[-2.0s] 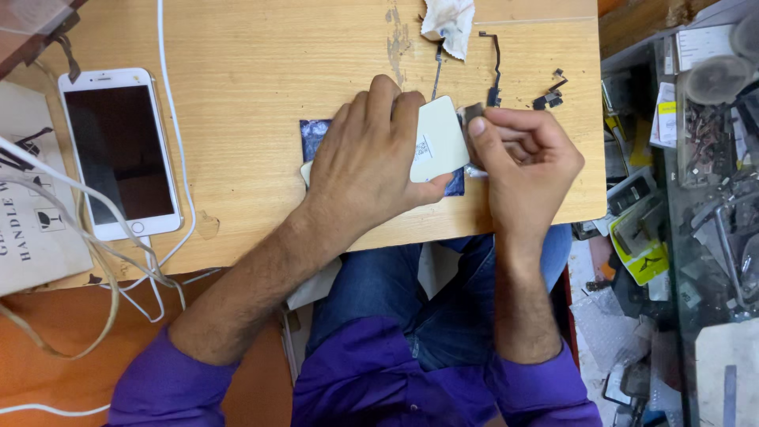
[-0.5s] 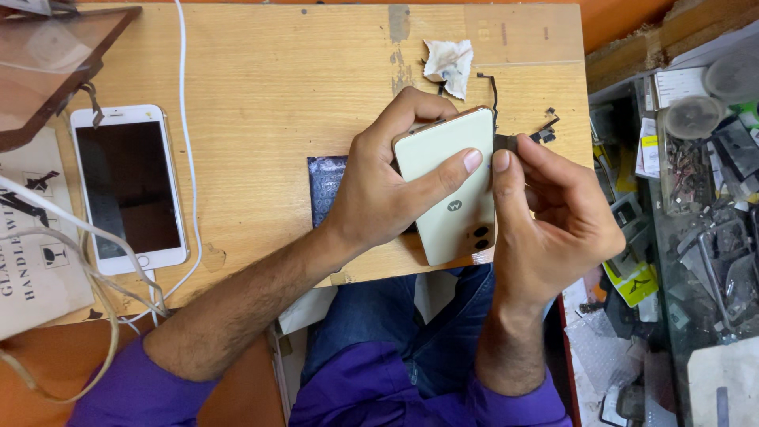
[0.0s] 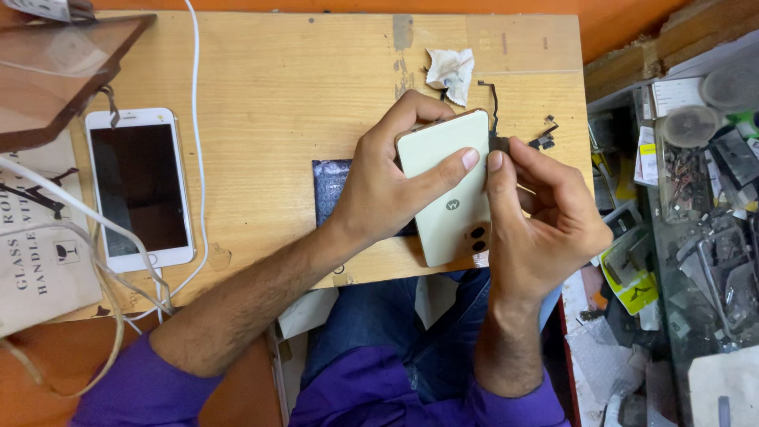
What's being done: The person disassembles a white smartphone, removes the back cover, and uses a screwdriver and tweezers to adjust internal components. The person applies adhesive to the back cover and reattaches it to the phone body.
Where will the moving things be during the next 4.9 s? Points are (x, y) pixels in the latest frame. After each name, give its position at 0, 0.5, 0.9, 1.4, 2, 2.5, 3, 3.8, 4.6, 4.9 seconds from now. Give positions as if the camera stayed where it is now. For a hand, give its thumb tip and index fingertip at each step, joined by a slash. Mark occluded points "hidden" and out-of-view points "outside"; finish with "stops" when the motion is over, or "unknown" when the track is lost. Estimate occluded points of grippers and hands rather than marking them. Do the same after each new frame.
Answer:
white Motorola smartphone: (449, 187) (454, 191) (455, 193) (453, 196) (449, 208) (439, 206) (434, 210) (431, 213) (428, 219) (428, 221)
thin metal pry blade: (499, 145) (505, 144) (507, 148) (505, 149) (494, 137) (483, 137) (478, 141) (477, 143) (470, 148) (467, 148)
left hand: (468, 160)/(451, 125) (475, 156)/(457, 124) (477, 161)/(460, 129) (475, 161)/(457, 131) (480, 179)/(471, 151) (478, 180)/(470, 149) (478, 185)/(472, 152) (479, 186)/(469, 152) (471, 192)/(454, 163) (472, 194)/(453, 163)
right hand: (498, 157)/(518, 143) (505, 157)/(528, 142) (508, 160)/(530, 145) (505, 159)/(525, 152) (506, 148)/(518, 127) (491, 146)/(504, 123) (494, 151)/(500, 138) (488, 152)/(497, 143) (481, 154)/(492, 147) (481, 152)/(489, 142)

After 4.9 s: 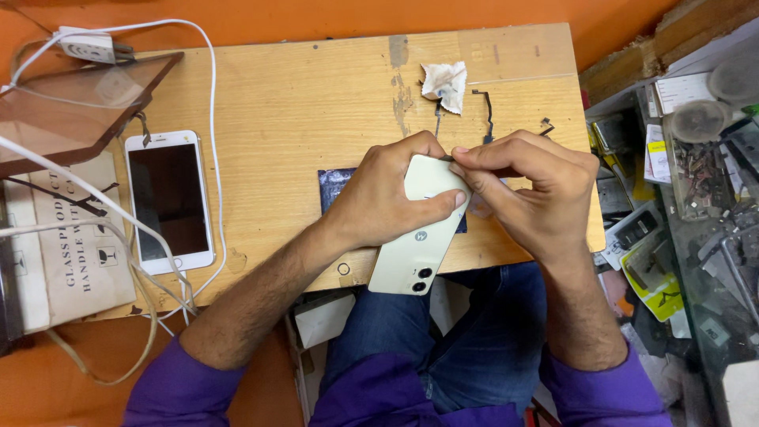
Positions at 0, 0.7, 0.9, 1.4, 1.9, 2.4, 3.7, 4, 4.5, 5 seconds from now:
white Motorola smartphone: (421, 228) (419, 229) (419, 228) (420, 209) (423, 208) (427, 191) (405, 200) stops
thin metal pry blade: (448, 158) (443, 158) (442, 154) (447, 137) (437, 130) (439, 117) (418, 125) stops
squeeze bottle with green nozzle: hidden hidden hidden hidden hidden hidden (533, 192) (486, 137) (473, 129) (496, 131)
left hand: (459, 200)/(442, 173) (461, 206)/(447, 173) (462, 204)/(453, 166) (461, 181)/(437, 126) (456, 176)/(445, 117) (461, 154)/(444, 109) (438, 169)/(424, 117) (436, 166)/(422, 115) (439, 169)/(422, 118) (442, 169)/(424, 118)
right hand: (462, 161)/(467, 151) (460, 161)/(462, 149) (457, 162)/(456, 149) (482, 144)/(488, 114) (595, 326)/(596, 323) outside (528, 197)/(556, 168) (514, 146)/(503, 121) (517, 138)/(501, 127) (535, 148)/(522, 137)

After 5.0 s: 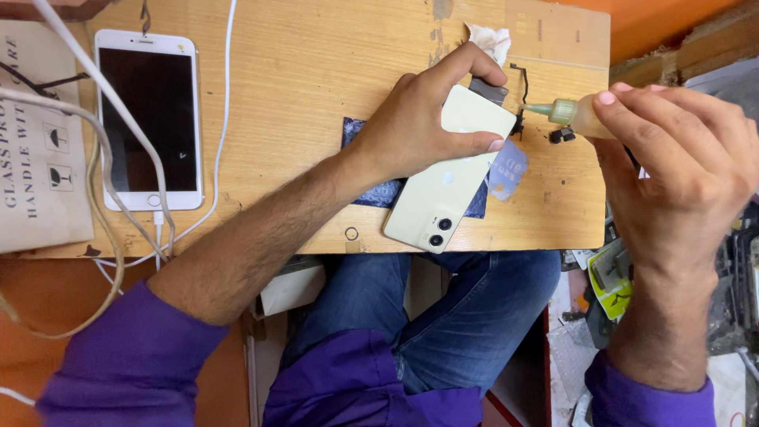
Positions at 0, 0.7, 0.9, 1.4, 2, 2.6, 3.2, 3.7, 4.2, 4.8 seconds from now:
white Motorola smartphone: (449, 170) (451, 171) (451, 170) (461, 171) (462, 172) (485, 132) (517, 139) (510, 131) (509, 122) (516, 126)
thin metal pry blade: (487, 90) (489, 94) (489, 93) (499, 91) (509, 93) (544, 71) (547, 73) (553, 88) (635, 76) (550, 100)
squeeze bottle with green nozzle: (588, 115) (606, 132) (608, 134) (624, 67) (611, 51) stops
left hand: (496, 146)/(493, 84) (498, 147)/(496, 87) (499, 147)/(497, 87) (507, 146)/(504, 89) (514, 157)/(521, 86) (529, 151)/(556, 11) (549, 155)/(546, 69) (540, 151)/(552, 62) (536, 147)/(544, 67) (542, 137)/(541, 79)
right hand: (604, 142)/(604, 128) (624, 155)/(627, 139) (621, 160)/(629, 138) (603, 78)/(654, 52) (543, 91)/(559, 62) (558, 79)/(597, 21) (554, 87)/(574, 66) (555, 86)/(578, 48) (648, 75)/(694, 43) (568, 112)/(587, 82)

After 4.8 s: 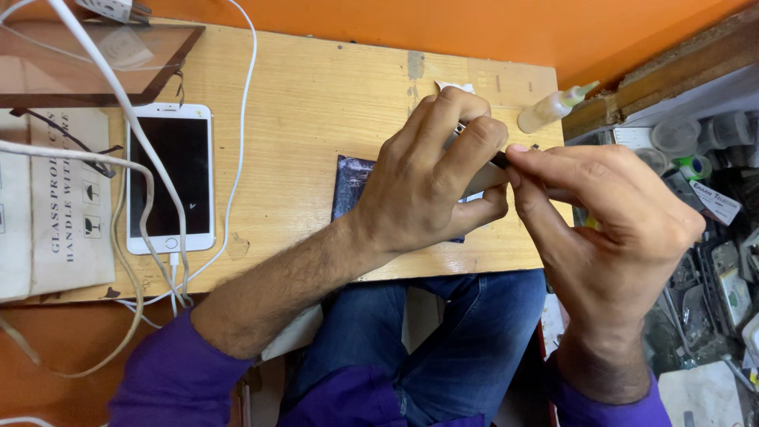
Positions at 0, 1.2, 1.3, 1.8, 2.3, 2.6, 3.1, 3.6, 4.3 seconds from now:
white Motorola smartphone: (480, 176) (478, 178) (477, 177) (479, 180) (478, 179) (475, 175) (478, 170) (476, 159) (467, 159)
thin metal pry blade: (502, 159) (505, 174) (505, 175) (511, 181) (508, 182) (502, 174) (516, 164) (538, 166) hidden
left hand: (503, 183)/(495, 142) (499, 188)/(487, 146) (498, 192)/(491, 147) (501, 192)/(490, 149) (497, 187)/(493, 146) (501, 187)/(489, 144) (498, 174)/(487, 153) (493, 191)/(492, 158) (493, 184)/(475, 147)
right hand: (517, 167)/(526, 147) (520, 182)/(531, 162) (517, 176)/(527, 154) (518, 183)/(539, 174) (517, 182)/(534, 181) (513, 181)/(533, 168) (531, 165)/(547, 165) (543, 171)/(562, 167) (476, 192)/(488, 195)

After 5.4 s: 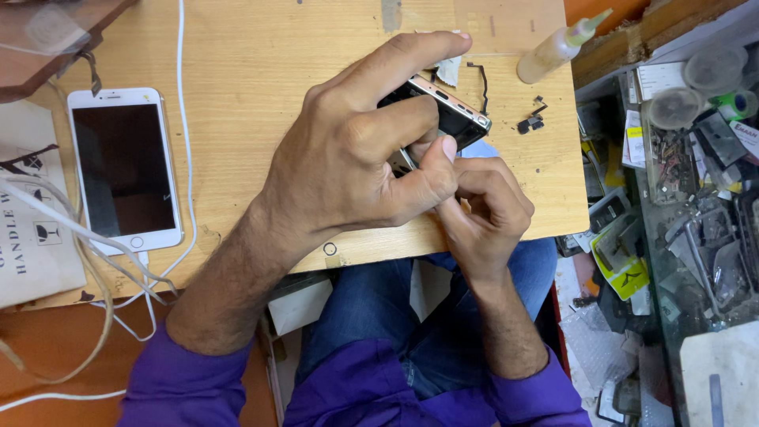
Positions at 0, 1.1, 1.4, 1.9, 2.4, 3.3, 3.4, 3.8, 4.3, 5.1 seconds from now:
white Motorola smartphone: (441, 125) (436, 127) (430, 124) (417, 146) (441, 127) (458, 141) (462, 136) (468, 133) (475, 135) (484, 131)
left hand: (440, 147)/(410, 145) (444, 157)/(402, 150) (456, 147)/(399, 146) (437, 96)/(413, 97) (459, 165)/(457, 116) (483, 184)/(461, 152) (483, 182)/(461, 150) (475, 186)/(446, 152) (475, 190)/(448, 156) (480, 170)/(494, 128)
right hand: (433, 176)/(452, 182) (440, 181)/(453, 178) (491, 149)/(490, 156) (395, 176)/(452, 121) (411, 168)/(446, 84) (452, 195)/(492, 187) (446, 192)/(476, 187) (455, 193)/(479, 192) (447, 195)/(468, 195) (459, 187)/(476, 181)

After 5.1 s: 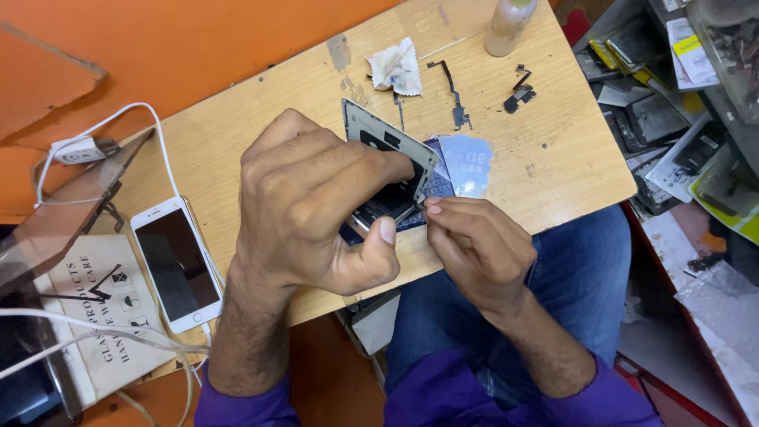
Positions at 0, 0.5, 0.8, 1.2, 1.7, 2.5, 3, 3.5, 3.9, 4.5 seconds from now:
thin metal pry blade: (422, 205) (419, 210) (422, 209) (490, 150) stops
squeeze bottle with green nozzle: (508, 24) (508, 24) (508, 24) (508, 24) (511, 25) (526, 221) (515, 224) (513, 227) (512, 218) (496, 34)
left hand: (394, 219)/(403, 169) (391, 223)/(411, 169) (390, 226)/(417, 162) (382, 230)/(406, 171) (402, 205)/(392, 190) (391, 217)/(389, 187) (396, 218)/(393, 186) (396, 223)/(391, 185) (391, 220)/(391, 181) (387, 227)/(379, 186)
right hand: (432, 212)/(438, 207) (424, 219)/(432, 214) (427, 221)/(436, 219) (500, 156)/(504, 155) (498, 41)/outside (515, 227)/(511, 214) (500, 242)/(480, 230) (499, 254)/(479, 237) (514, 226)/(509, 211) (480, 46)/outside

